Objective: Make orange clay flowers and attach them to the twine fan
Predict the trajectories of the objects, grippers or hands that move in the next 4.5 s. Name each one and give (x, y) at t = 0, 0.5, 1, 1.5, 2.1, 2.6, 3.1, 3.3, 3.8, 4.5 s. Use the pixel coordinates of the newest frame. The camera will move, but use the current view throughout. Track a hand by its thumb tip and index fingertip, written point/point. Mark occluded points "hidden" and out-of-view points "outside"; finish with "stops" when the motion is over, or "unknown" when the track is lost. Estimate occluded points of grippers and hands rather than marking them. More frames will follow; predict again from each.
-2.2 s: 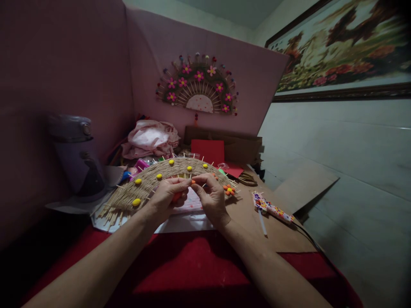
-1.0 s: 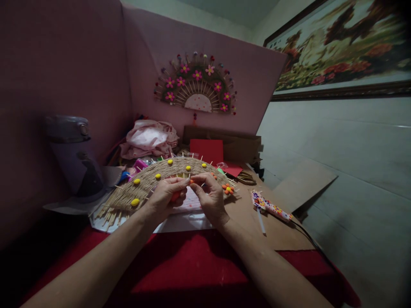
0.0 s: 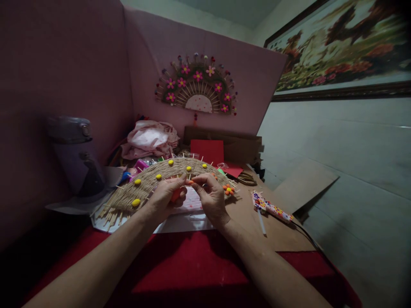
small orange clay petal: (190, 182) (191, 182) (208, 159) (207, 162) (207, 164) (208, 163) hidden hidden hidden hidden
left hand: (190, 177)/(187, 187) (191, 176)/(186, 188) (196, 196)/(196, 201) (194, 197)/(193, 204) (191, 197)/(190, 204) (190, 189)/(194, 191) (203, 174)/(198, 171) (206, 178)/(203, 173) (207, 181)/(206, 181) (206, 181)/(206, 183)
right hand: (192, 183)/(193, 183) (191, 183)/(190, 183) (208, 158)/(208, 159) (206, 163)/(206, 162) (208, 163)/(203, 161) (210, 165)/(205, 161) (212, 163)/(206, 160) (212, 164)/(205, 161) (208, 171)/(205, 162) (208, 172)/(205, 159)

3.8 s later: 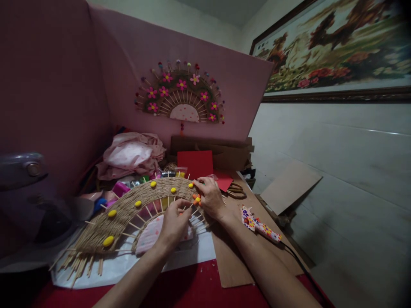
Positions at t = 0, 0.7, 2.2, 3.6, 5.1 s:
left hand: (193, 208)/(192, 206) (192, 208)/(192, 208) (191, 209)/(192, 209) (190, 211)/(192, 211) (175, 187)/(182, 194)
right hand: (195, 192)/(192, 181) (196, 192)/(191, 178) (197, 184)/(193, 180) (194, 184)/(191, 181) (186, 202)/(182, 201)

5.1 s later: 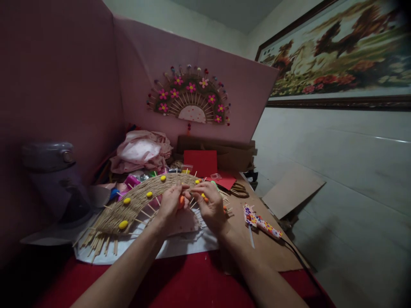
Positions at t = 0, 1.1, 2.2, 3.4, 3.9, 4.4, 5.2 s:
orange clay lump: (182, 202) (188, 203) (187, 205) stops
left hand: (185, 179)/(190, 187) (196, 192)/(194, 191) (195, 197)/(192, 191) (199, 192)/(194, 204) (199, 191)/(195, 203) (197, 193)/(197, 196) (198, 194)/(196, 200)
right hand: (194, 193)/(190, 192) (195, 196)/(193, 193) (196, 199)/(198, 202) (197, 197)/(197, 198) stops

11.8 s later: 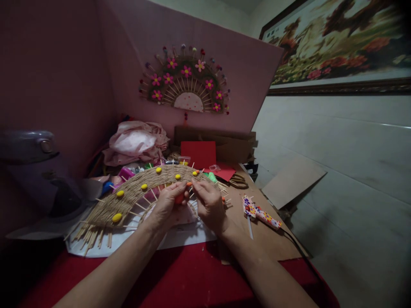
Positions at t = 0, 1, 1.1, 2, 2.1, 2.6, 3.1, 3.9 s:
small orange clay petal: (189, 184) (192, 187) (192, 187) (198, 174) stops
left hand: (189, 183)/(189, 187) (193, 184)/(191, 192) (193, 184)/(191, 192) (184, 189)/(184, 192) stops
right hand: (198, 194)/(190, 177) (196, 189)/(192, 189) (195, 189)/(193, 189) (201, 175)/(200, 176) (200, 175)/(199, 177) (199, 175)/(199, 178) (197, 174)/(197, 177) (201, 175)/(201, 178)

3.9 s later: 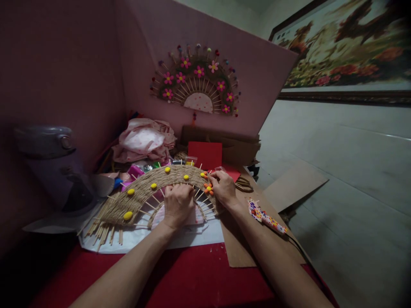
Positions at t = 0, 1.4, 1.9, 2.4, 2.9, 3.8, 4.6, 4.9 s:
left hand: (193, 191)/(193, 196) (192, 191)/(192, 196) (192, 191)/(192, 196) (192, 191)/(192, 196) (193, 177)/(198, 180) (205, 183)/(206, 190) (202, 181)/(203, 182) (202, 184)/(204, 183)
right hand: (210, 176)/(209, 180) (207, 185)/(206, 178) (208, 185)/(205, 182) (204, 186)/(204, 175) (209, 184)/(202, 180) (202, 195)/(201, 195) stops

